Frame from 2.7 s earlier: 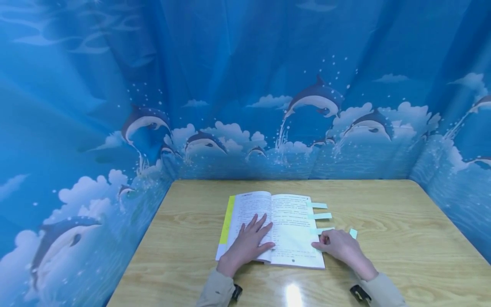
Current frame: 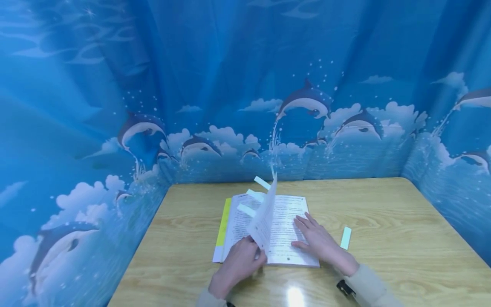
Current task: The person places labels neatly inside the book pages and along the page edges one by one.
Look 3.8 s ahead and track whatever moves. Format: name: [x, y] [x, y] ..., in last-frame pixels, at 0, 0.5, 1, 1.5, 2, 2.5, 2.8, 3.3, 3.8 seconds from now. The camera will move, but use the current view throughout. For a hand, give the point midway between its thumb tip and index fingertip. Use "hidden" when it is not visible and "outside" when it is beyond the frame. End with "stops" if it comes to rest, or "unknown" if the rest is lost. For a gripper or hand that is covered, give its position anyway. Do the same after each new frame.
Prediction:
left hand: [263, 246] [260, 249] [222, 255] [240, 227] [255, 226] [256, 228] stops
right hand: [293, 233] [265, 233] [263, 234] [262, 235] [264, 236] [279, 235] [291, 235] [302, 239] [341, 236]

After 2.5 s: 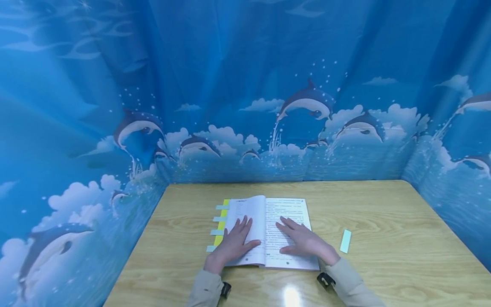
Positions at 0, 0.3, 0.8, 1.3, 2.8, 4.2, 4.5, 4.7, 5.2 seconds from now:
right hand: [278, 238] [290, 238] [301, 242] [341, 239] [337, 237] [338, 232] stops

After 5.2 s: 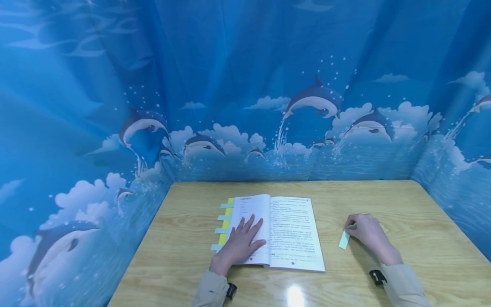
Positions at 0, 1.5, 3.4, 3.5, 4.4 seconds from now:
right hand: [348, 231] [347, 230] [349, 226] [347, 225] [341, 222]

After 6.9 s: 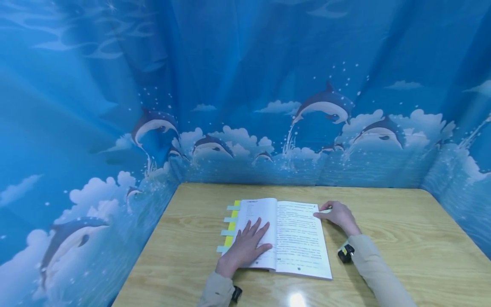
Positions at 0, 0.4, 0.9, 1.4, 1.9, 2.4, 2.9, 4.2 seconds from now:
right hand: [319, 214] [334, 211] [349, 217] [350, 238] [346, 246] [346, 241] [345, 241] [351, 241]

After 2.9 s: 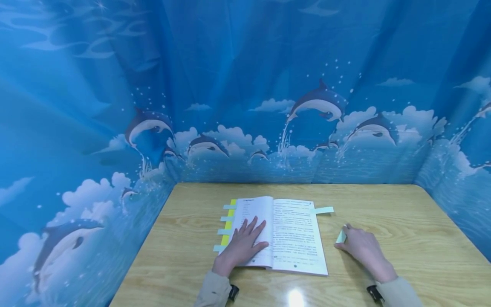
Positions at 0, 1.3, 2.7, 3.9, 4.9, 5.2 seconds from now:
pale green sticky label pad: [341, 237] [341, 238] [341, 240] [342, 245] stops

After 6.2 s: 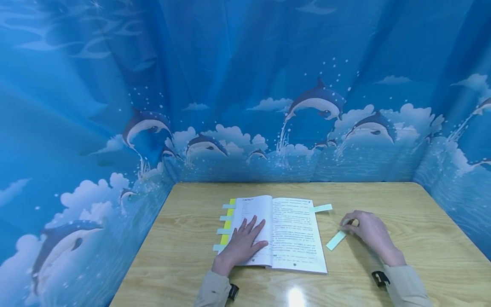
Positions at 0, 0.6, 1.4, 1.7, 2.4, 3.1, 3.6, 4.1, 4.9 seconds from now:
pale green sticky label: [350, 223] [346, 220] [336, 216] [328, 214] [320, 216] [319, 217] [319, 218] [319, 219] [326, 220]
right hand: [342, 228] [340, 223] [328, 214] [321, 213] [315, 218] [315, 219] [316, 219] [316, 220] [340, 220]

